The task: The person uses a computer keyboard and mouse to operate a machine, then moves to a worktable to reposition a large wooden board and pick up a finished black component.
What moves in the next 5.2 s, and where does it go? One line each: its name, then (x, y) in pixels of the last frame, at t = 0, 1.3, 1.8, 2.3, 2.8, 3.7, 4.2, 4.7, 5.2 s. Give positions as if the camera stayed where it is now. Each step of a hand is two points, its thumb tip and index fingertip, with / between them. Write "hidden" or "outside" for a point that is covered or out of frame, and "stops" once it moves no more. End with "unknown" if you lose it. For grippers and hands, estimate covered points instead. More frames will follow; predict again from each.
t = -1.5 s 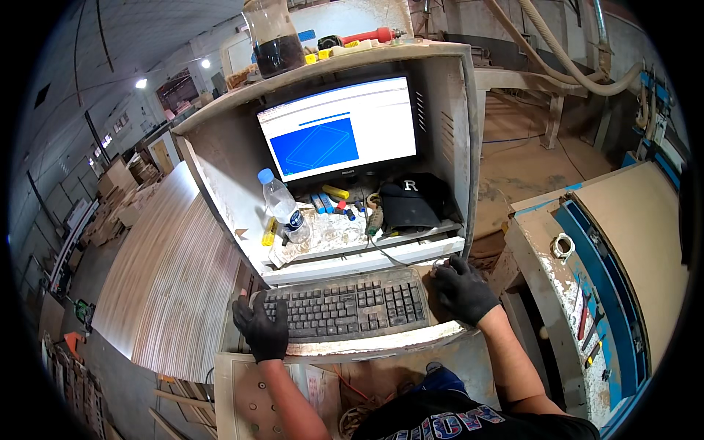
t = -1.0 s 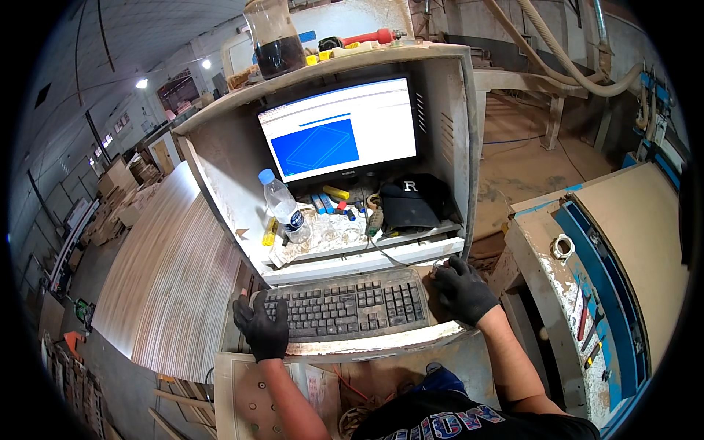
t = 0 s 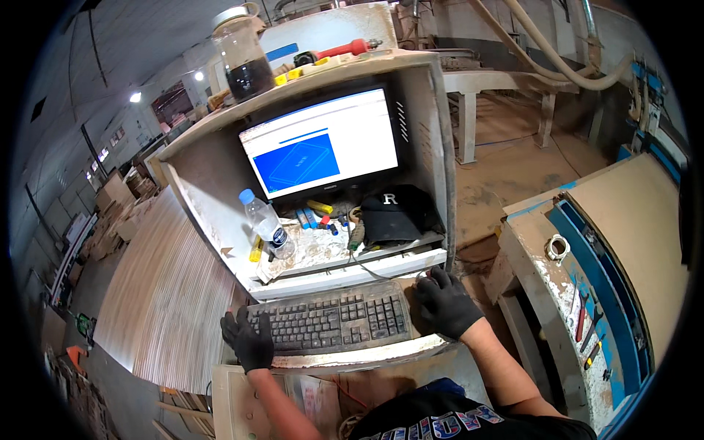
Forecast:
left hand: (264, 318)/(242, 309) (248, 309)/(227, 309) stops

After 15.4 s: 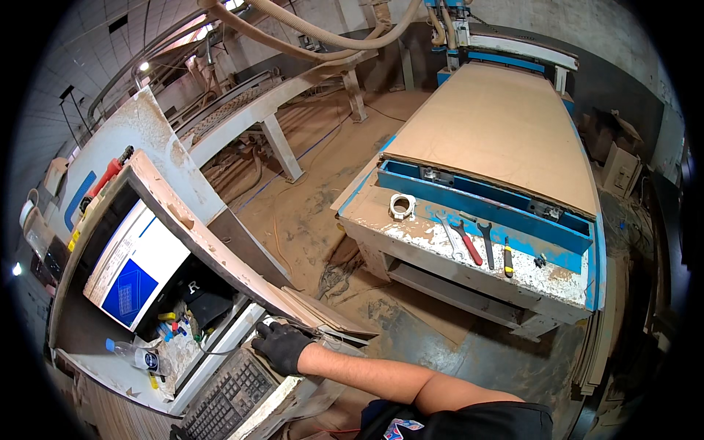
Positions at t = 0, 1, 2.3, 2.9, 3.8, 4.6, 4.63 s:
right hand: (271, 355)/(258, 343) (272, 354)/(259, 343) (271, 356)/(258, 344) (270, 352)/(260, 344) (271, 356)/(258, 342) (277, 352)/(270, 344) (280, 350)/(273, 342)

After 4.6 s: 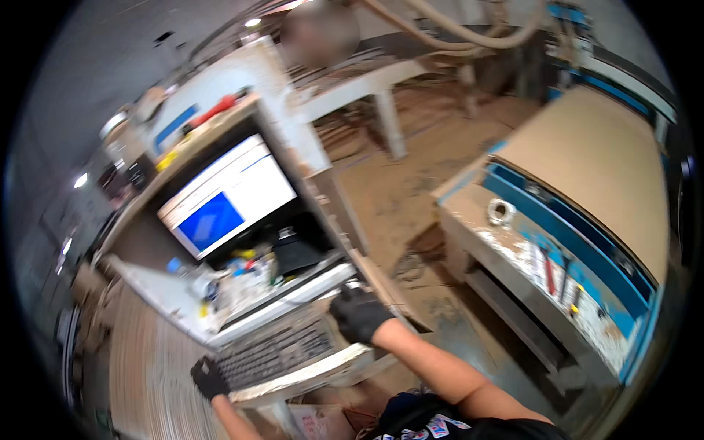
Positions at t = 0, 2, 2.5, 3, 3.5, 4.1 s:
left hand: (213, 356)/(209, 358) (190, 364)/(189, 362) (197, 353)/(200, 358) stops
right hand: (350, 317)/(345, 308) (329, 323)/(323, 309) (341, 319)/(332, 306) stops

